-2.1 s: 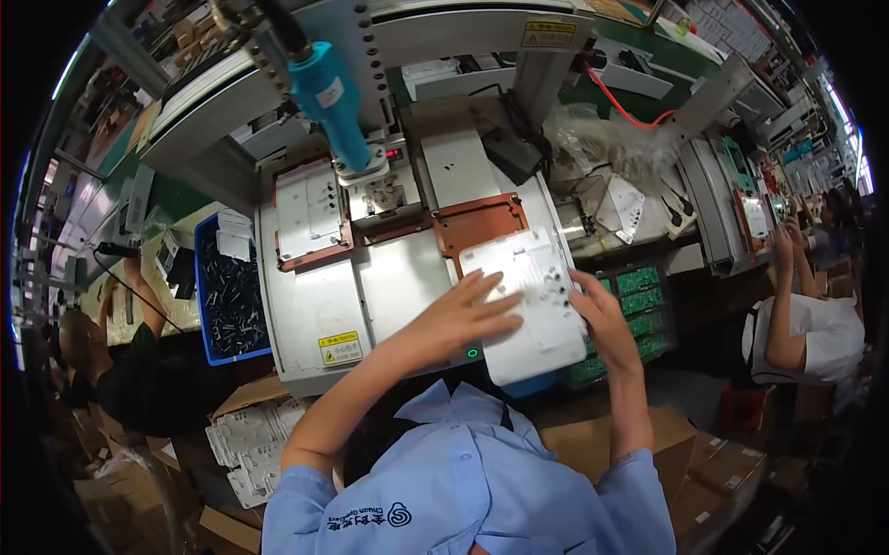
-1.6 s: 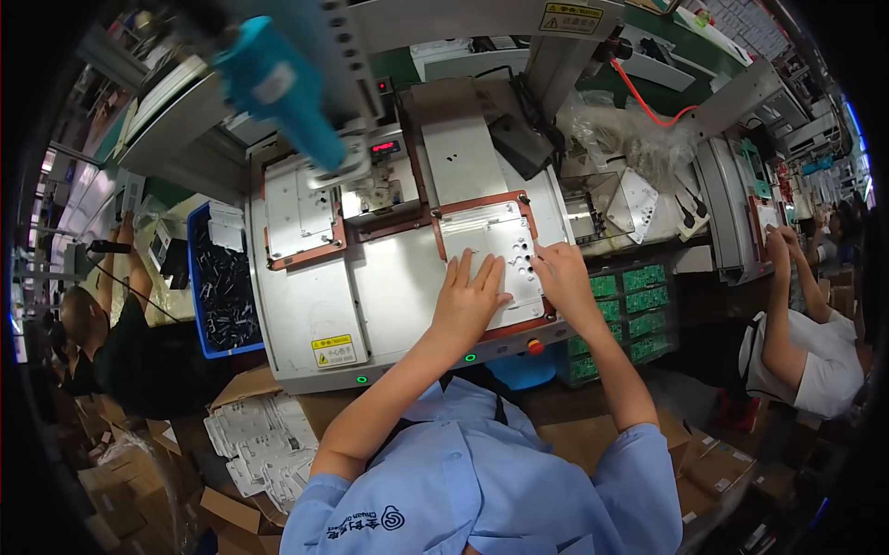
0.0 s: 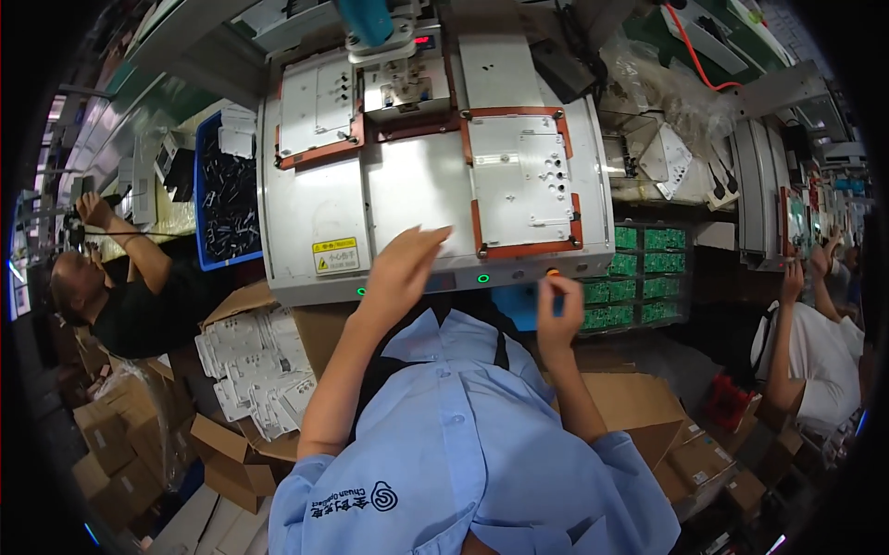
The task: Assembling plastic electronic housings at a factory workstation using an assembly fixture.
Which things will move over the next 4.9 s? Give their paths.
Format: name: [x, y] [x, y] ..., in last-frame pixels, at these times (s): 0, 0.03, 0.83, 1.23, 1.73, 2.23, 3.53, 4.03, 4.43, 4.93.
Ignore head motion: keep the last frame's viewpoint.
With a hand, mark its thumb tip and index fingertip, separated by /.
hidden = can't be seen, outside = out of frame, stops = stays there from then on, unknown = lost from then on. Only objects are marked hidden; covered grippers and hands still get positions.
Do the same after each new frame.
white ribbed housing: hidden hidden [296, 336] [296, 336] [297, 336] [232, 364] [218, 361] [212, 365] [235, 361] [223, 326]
small dark plastic strip: hidden hidden hidden hidden hidden [244, 220] [240, 398] [229, 394] [226, 346] [226, 306]
left hand: [442, 249]/[453, 226] [421, 256]/[431, 234] [289, 351]/[287, 343] [312, 342]/[291, 345] [299, 350]/[286, 345] [227, 368]/[229, 360] [236, 315]/[248, 313] [258, 321]/[281, 311] [264, 343]/[290, 329] [237, 340]/[230, 331]
right hand: [547, 278]/[553, 271] [532, 283]/[538, 277] [507, 276]/[513, 284] [318, 327]/[320, 321] [263, 211]/[266, 205] [243, 225]/[247, 215] [263, 391]/[232, 391] [247, 392]/[206, 380] [234, 365]/[197, 330] [227, 207]/[233, 191]

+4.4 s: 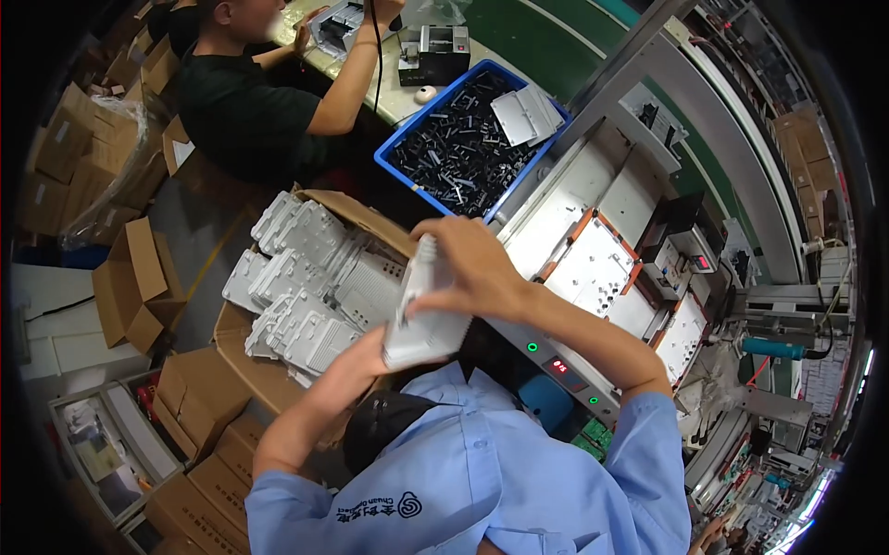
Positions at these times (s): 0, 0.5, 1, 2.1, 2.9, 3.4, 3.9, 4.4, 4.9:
white ribbed housing: [597, 277] [597, 277] [597, 277] [597, 277] [597, 277] [592, 273] [727, 425] [685, 416] [695, 402]
white ribbed housing: [424, 305] [389, 238] [384, 241] [501, 328] [501, 327] [480, 302] [498, 274] [584, 323] [638, 347]
white cover plate: [518, 118] [518, 118] [532, 116] [494, 302] [486, 300] [466, 263] [487, 235] [569, 296] [622, 350]
small dark plastic strip: [403, 271] [385, 217] [392, 225] hidden hidden hidden hidden hidden hidden
left hand: [417, 299]/[446, 311] [368, 257]/[356, 235] [356, 256]/[353, 237] [450, 303]/[445, 270] [444, 298]/[442, 283] [431, 266]/[432, 257] [451, 231]/[468, 223] [537, 282]/[529, 251] [612, 325]/[608, 296]
right hand: [421, 309]/[423, 236] [462, 147]/[474, 142] [516, 123]/[521, 118] [595, 305]/[601, 290] [628, 251]/[628, 263] [573, 285]/[597, 291] [709, 439]/[711, 442] [689, 425]/[682, 425] [622, 360]/[621, 334]

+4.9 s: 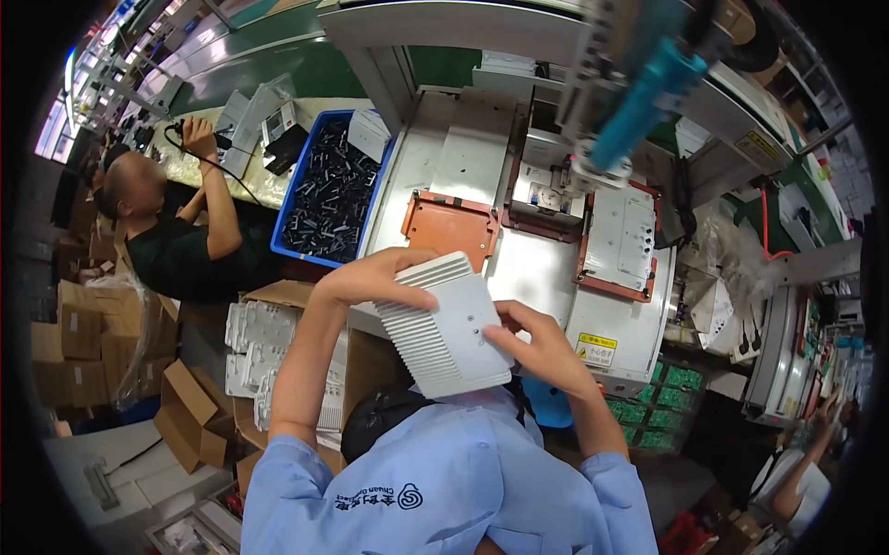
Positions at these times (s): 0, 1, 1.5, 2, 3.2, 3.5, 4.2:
white ribbed housing: [442, 326] [447, 257] [444, 259] [420, 234] stops
white ribbed housing: hidden [301, 334] [301, 334] [301, 334] [331, 342] [290, 359] [247, 369]
left hand: [434, 308]/[446, 274] [463, 320]/[466, 285] [463, 309]/[466, 277] [343, 297]/[341, 279] [296, 350]/[302, 350] [263, 380]/[274, 361] [255, 362]/[261, 347]
right hand: [498, 333]/[493, 303] [490, 276]/[503, 272] [509, 214]/[505, 206] [483, 329]/[494, 324] [459, 349]/[466, 358] [370, 343]/[383, 343] [343, 230]/[345, 226]

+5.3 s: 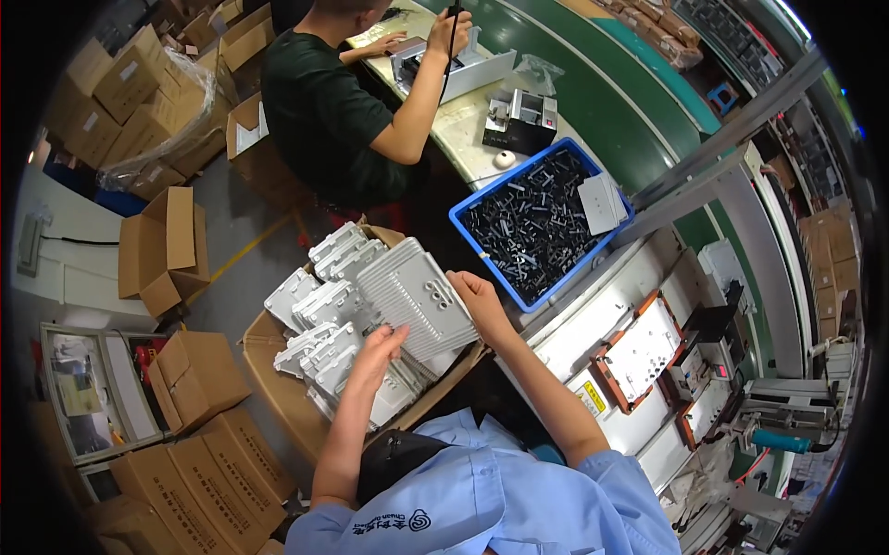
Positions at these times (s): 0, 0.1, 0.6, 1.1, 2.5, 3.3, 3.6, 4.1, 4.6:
white ribbed housing: [417, 300] [418, 299] [412, 295] [428, 263] [450, 280] [425, 278] [436, 271] [477, 284] [593, 342]
white cover plate: [601, 204] [601, 204] [601, 204] [601, 204] [601, 204] [600, 197] [596, 196] [554, 221] [621, 341]
small dark plastic strip: hidden hidden hidden [477, 246] [491, 279] [455, 274] [465, 264] [505, 271] hidden
left hand: [402, 327]/[406, 329] [396, 318]/[403, 312] [396, 313]/[395, 294] [419, 285]/[412, 261] [432, 304]/[426, 275] [409, 294]/[400, 273] [419, 287]/[409, 264] [460, 295]/[447, 267] [552, 360]/[544, 310]
right hand: [451, 274]/[444, 287] [464, 262]/[464, 264] [503, 243]/[511, 241] [486, 264]/[492, 260] [484, 280]/[492, 271] [598, 219]/[607, 197] [580, 220]/[603, 199] [538, 242]/[561, 220] [571, 366]/[603, 343]

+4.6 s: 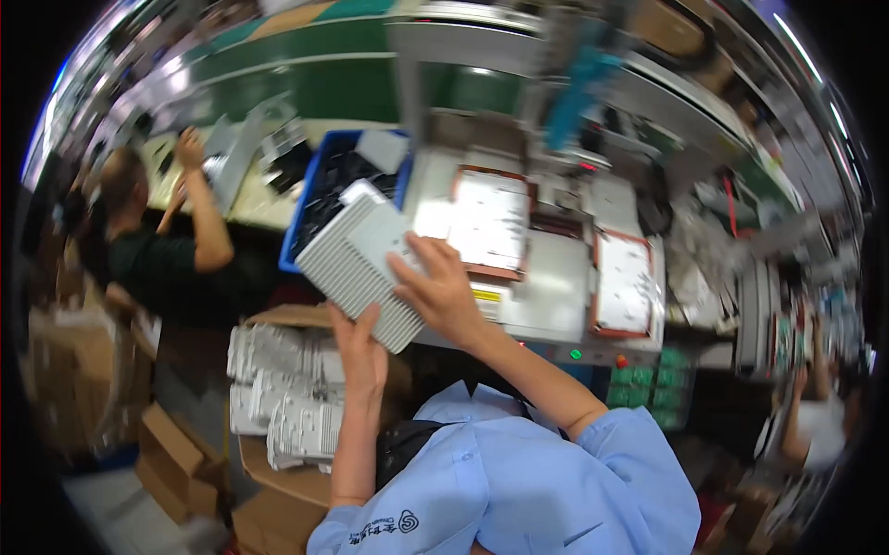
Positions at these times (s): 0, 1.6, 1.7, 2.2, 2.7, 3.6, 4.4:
white ribbed housing: [622, 283] [622, 283] [619, 278] [713, 277] [701, 281] [697, 288] [697, 288]
white ribbed housing: [364, 271] [558, 319] [566, 316] [579, 304] [601, 299] [616, 281] [612, 281]
white cover plate: [389, 247] [602, 312] [611, 310] [620, 299] [643, 287] hidden hidden
left hand: [372, 308]/[342, 279] [535, 327]/[527, 303] [543, 323]/[535, 298] [553, 314]/[542, 286] [584, 314]/[569, 288] [610, 306]/[623, 281] [604, 324]/[611, 286]
right hand: [398, 298]/[392, 260] [613, 290]/[628, 288] [620, 293]/[632, 288] [715, 296]/[715, 297] [700, 291]/[699, 294] [640, 287]/[633, 287] [629, 251]/[626, 241]

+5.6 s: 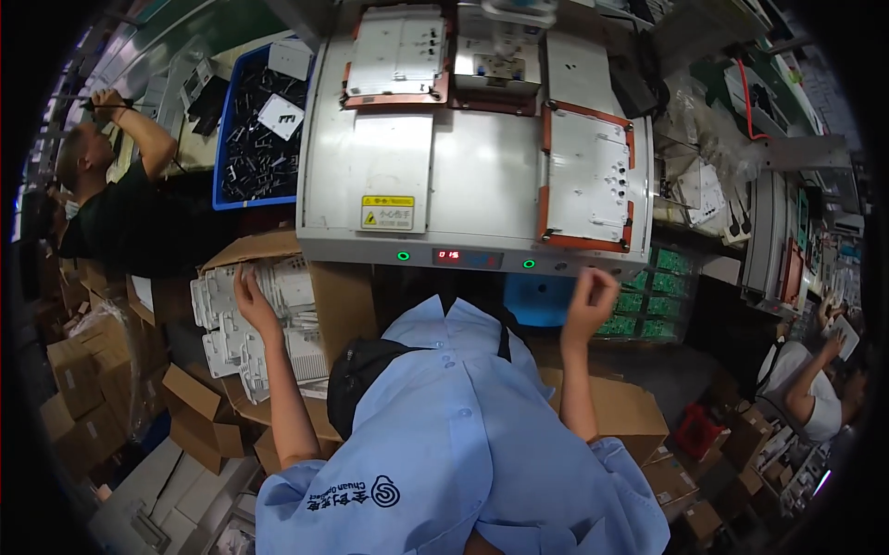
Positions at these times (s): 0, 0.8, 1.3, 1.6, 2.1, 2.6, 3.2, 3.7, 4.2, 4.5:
white ribbed housing: [288, 284] [336, 277] [301, 290] [245, 312] [237, 270] [244, 253] [255, 254] [252, 254] [254, 258] [238, 248]
small dark plastic strip: hidden hidden hidden hidden [212, 191] [254, 280] [270, 278] [264, 280] [277, 280] hidden
left hand: [247, 276]/[241, 263] [314, 285]/[301, 293] [278, 312]/[274, 304] [231, 356]/[225, 342] [209, 308]/[192, 299] [207, 293]/[194, 276] [217, 293]/[204, 275] [213, 289]/[202, 272] [216, 295]/[200, 275] [209, 301]/[191, 285]
right hand: [586, 272]/[590, 268] [296, 210]/[299, 202] [303, 125]/[310, 112] [297, 135]/[300, 125] [220, 194]/[216, 187] [268, 275]/[252, 274] [287, 271]/[269, 268] [279, 277]/[262, 270] [292, 274]/[274, 270] [288, 293]/[260, 244]

